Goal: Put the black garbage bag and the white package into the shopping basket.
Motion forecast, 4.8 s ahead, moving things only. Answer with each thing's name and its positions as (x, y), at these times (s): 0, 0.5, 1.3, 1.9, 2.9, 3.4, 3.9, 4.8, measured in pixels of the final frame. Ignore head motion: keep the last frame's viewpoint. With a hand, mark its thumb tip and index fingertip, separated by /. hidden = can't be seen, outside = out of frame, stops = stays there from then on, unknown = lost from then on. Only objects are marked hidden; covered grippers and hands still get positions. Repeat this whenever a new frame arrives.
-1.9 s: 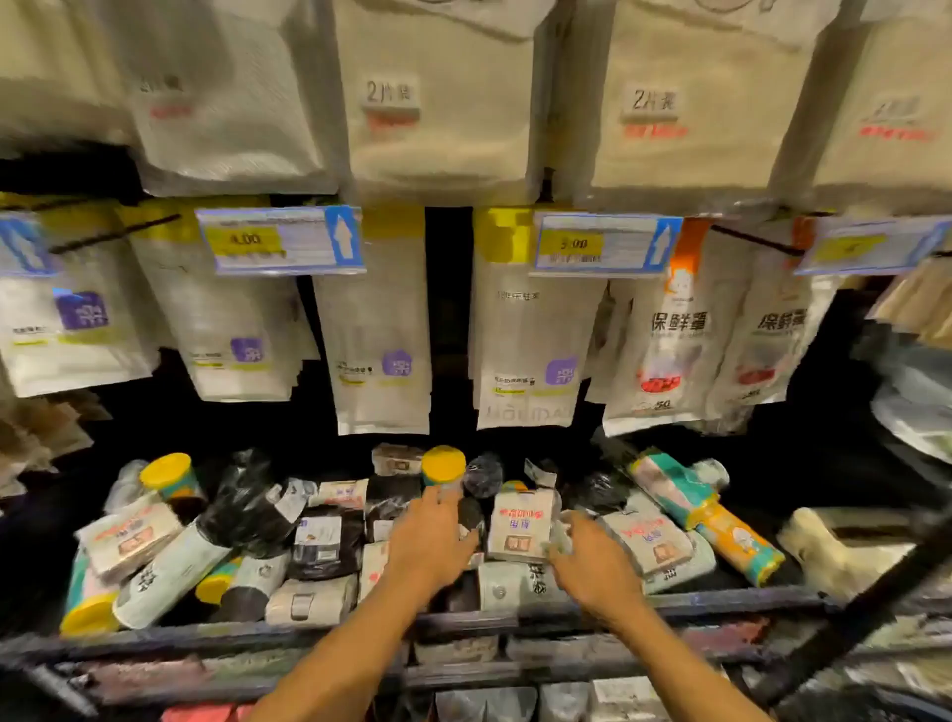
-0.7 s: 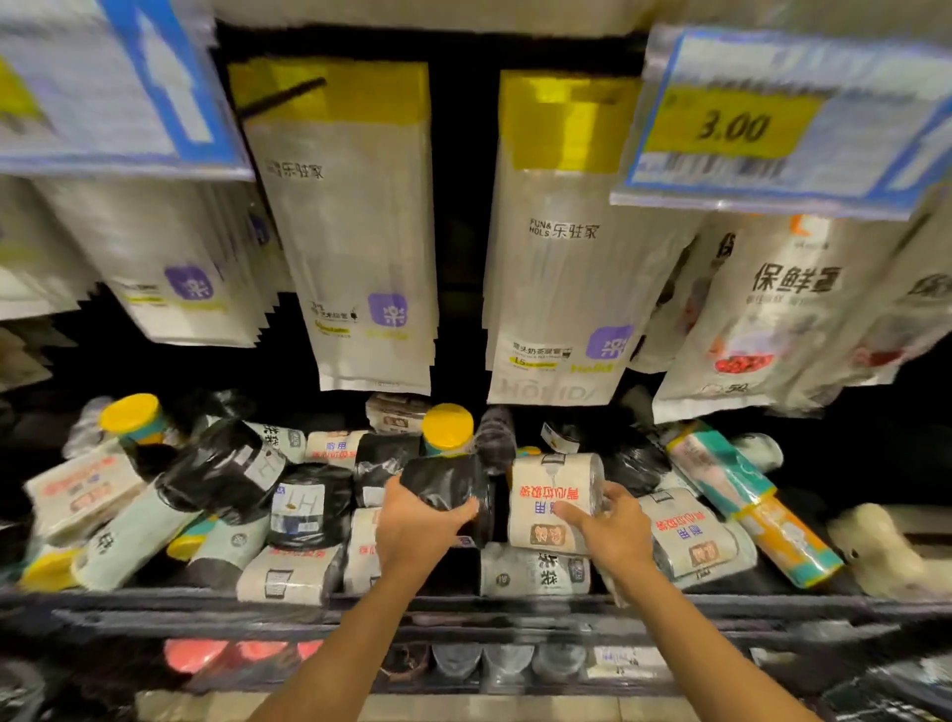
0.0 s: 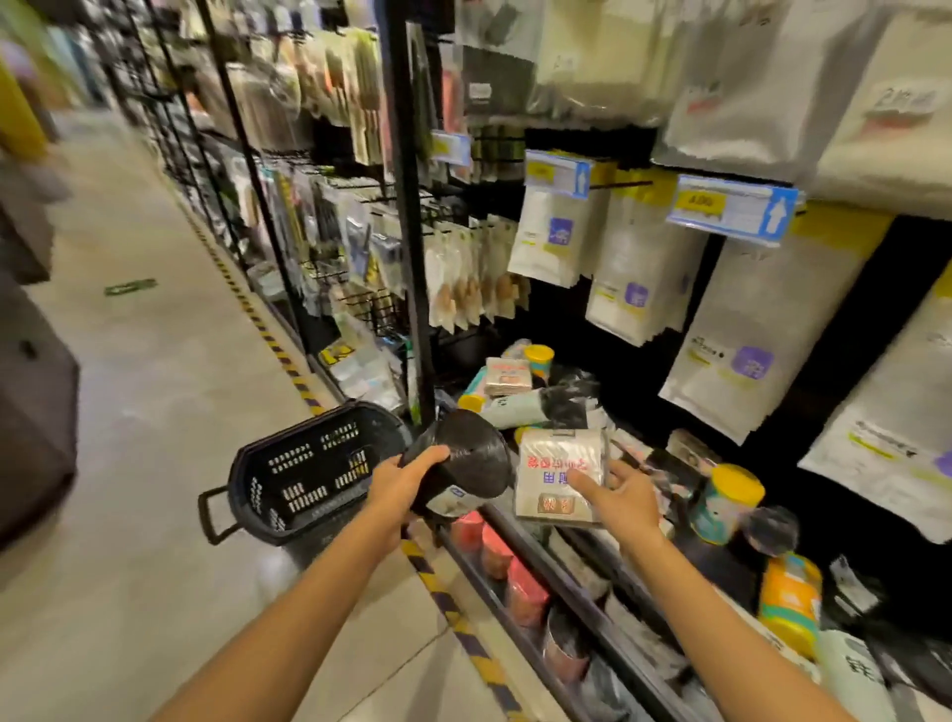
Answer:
black garbage bag roll: (460, 463) (247, 469) (244, 395) (296, 465) (323, 557) (324, 558) (322, 552) (288, 401)
white package with red and blue text: (561, 475) (358, 448) (312, 387) (341, 429) (381, 511) (385, 514) (381, 510) (387, 502)
left hand: (450, 452)/(439, 465) (218, 461)/(225, 472) (228, 392)/(234, 395) (284, 461)/(276, 474) (316, 541)/(313, 547) (317, 538)/(311, 548) (314, 535)/(298, 540) (294, 365)/(287, 359)
right hand: (563, 477)/(580, 469) (358, 447)/(374, 435) (309, 380)/(332, 374) (333, 427)/(342, 419) (373, 515)/(361, 511) (375, 516)/(372, 511) (376, 508)/(373, 496) (319, 361)/(324, 354)

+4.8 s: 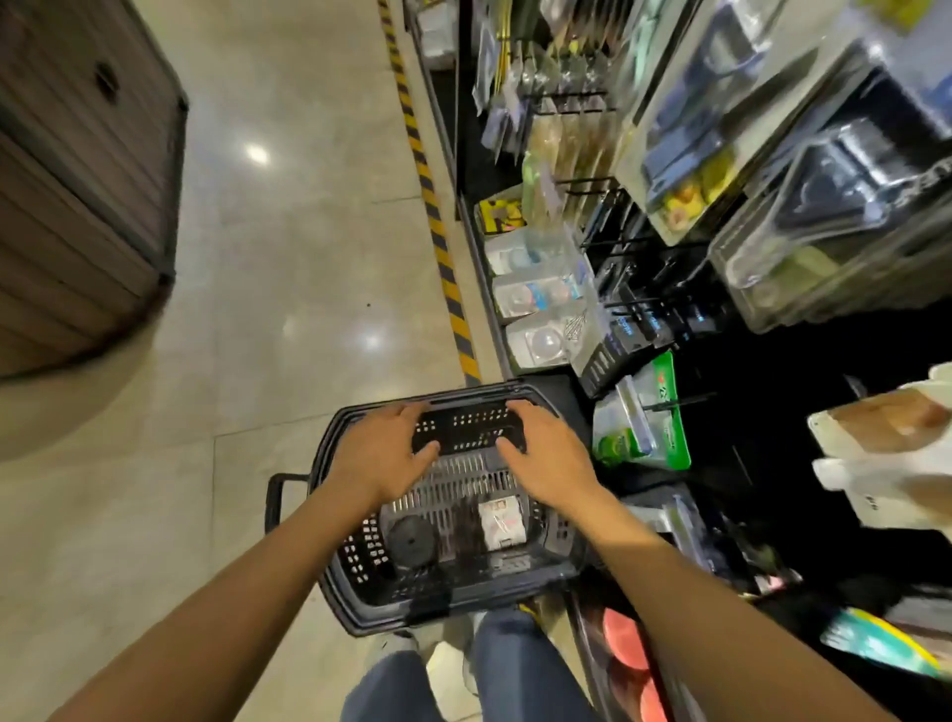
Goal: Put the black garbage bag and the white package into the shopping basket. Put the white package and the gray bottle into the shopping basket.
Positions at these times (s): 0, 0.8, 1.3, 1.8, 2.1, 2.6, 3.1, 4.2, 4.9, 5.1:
white package with red and blue text: outside outside outside outside outside outside outside (441, 565) (457, 464) (474, 470)
gray bottle-shaped roll: hidden outside outside outside outside outside outside (593, 658) (512, 497) (505, 500)
left hand: (442, 433)/(429, 388) outside outside outside outside outside outside (436, 560)/(425, 579) (455, 455)/(450, 462) (471, 460)/(466, 467)
right hand: (496, 432)/(507, 394) outside outside outside outside outside outside (560, 661)/(604, 599) (499, 522)/(520, 492) (497, 528)/(509, 499)

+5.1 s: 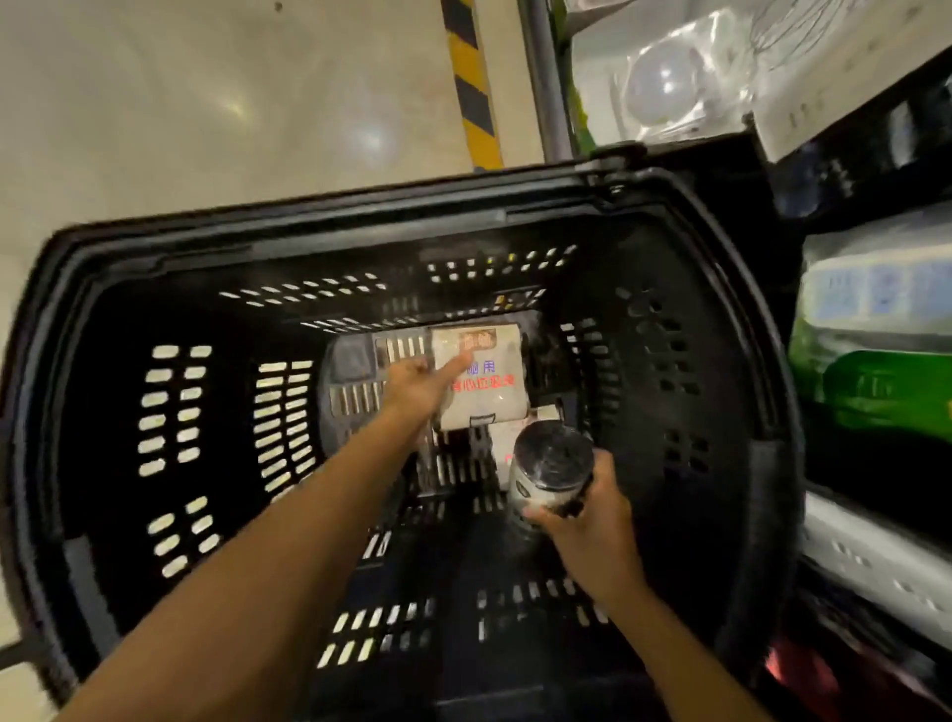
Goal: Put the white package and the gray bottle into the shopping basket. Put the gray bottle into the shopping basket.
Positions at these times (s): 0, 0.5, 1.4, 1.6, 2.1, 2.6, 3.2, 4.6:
white package with red and blue text: (480, 375) (521, 371) (520, 369) (518, 372) (518, 372) (518, 372) (518, 372) hidden
gray bottle-shaped roll: (547, 476) (547, 448) (551, 444) (556, 449) (621, 539) hidden hidden hidden
left hand: (473, 359)/(464, 369) (509, 358)/(501, 367) (505, 364)/(487, 368) (495, 388)/(471, 373) (428, 546)/(420, 462) unknown
right hand: (522, 514)/(554, 460) (520, 479)/(557, 427) (527, 473)/(565, 424) (530, 479)/(568, 427) (553, 580)/(655, 477) unknown

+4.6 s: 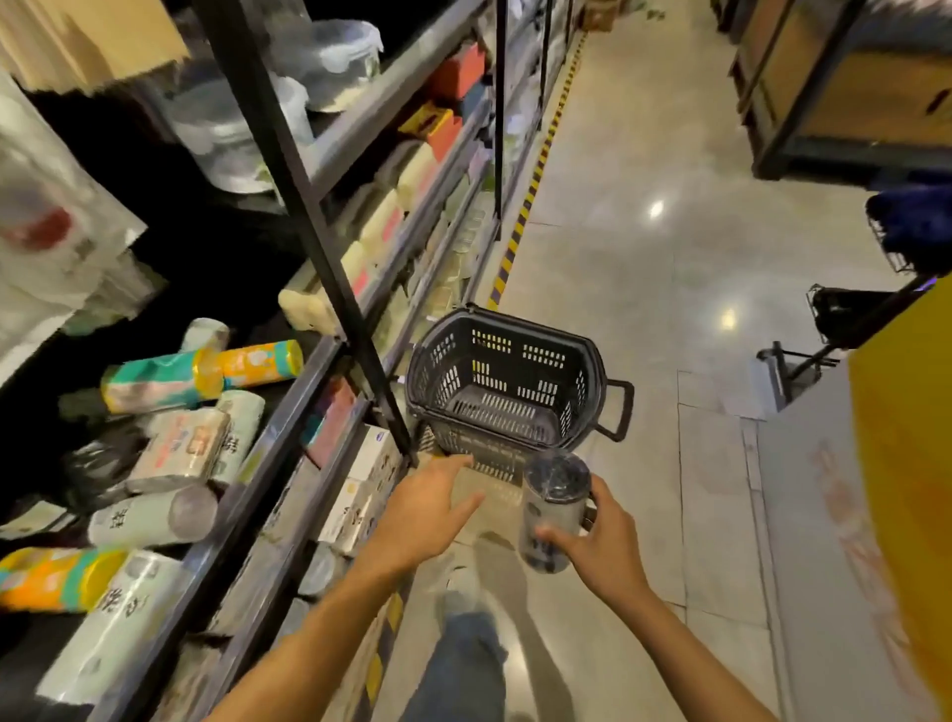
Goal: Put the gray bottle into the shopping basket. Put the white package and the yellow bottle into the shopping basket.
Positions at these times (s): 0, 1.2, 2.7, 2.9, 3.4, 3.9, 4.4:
gray bottle-shaped roll: (553, 511) (468, 381) (447, 421) stops
left hand: (482, 484)/(471, 450) (440, 359)/(433, 350) (439, 367)/(434, 359) (445, 345)/(441, 338) (428, 300)/(420, 289) (276, 362)/(243, 355) (177, 419)/(134, 423)
right hand: (534, 529)/(563, 467) (462, 393)/(469, 374) (463, 397)/(468, 387) (470, 359)/(477, 353) (451, 301)/(451, 290) (318, 337)/(300, 320) (238, 355)/(243, 340)

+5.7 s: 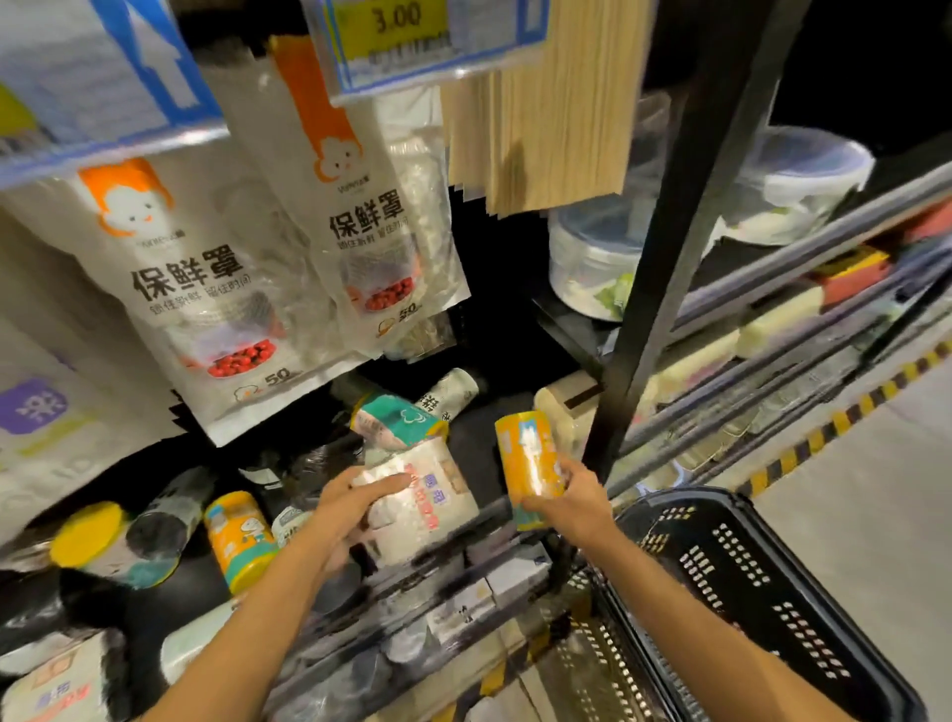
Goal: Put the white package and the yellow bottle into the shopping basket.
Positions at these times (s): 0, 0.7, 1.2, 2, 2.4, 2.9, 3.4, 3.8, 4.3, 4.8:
white package with red and blue text: (418, 500) (748, 618) (779, 580) (679, 632) (676, 649) (671, 651) (663, 645) (673, 646) (746, 602) (805, 538)
yellow-orange bottle-shaped roll: (531, 469) (912, 689) (920, 681) (732, 721) outside outside outside (713, 718) outside outside
left hand: (416, 478)/(397, 472) (746, 606)/(746, 618) (787, 559)/(778, 564) (683, 619)/(682, 618) (679, 639)/(679, 633) (674, 641)/(673, 636) (666, 637)/(664, 632) (678, 635)/(676, 632) (753, 587)/(752, 587) (818, 531)/(800, 528)
right hand: (517, 497)/(539, 465) (881, 721)/outside (878, 660)/outside (711, 703)/(758, 721) (695, 718)/outside outside (683, 721)/outside (711, 709)/(728, 721) (838, 652)/(863, 656) outside

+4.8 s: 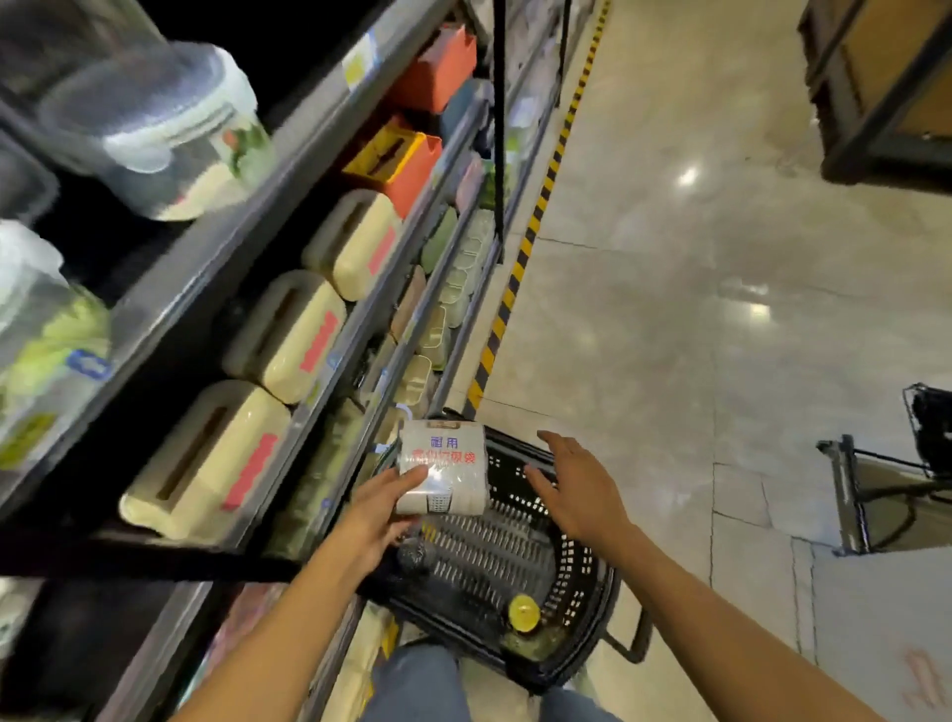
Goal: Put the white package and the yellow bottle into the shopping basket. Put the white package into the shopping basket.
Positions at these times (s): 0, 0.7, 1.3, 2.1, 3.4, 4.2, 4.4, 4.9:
white package with red and blue text: (442, 466) outside hidden hidden outside outside outside outside
left hand: (426, 472)/(425, 469) outside unknown
right hand: (526, 460)/(539, 426) outside unknown

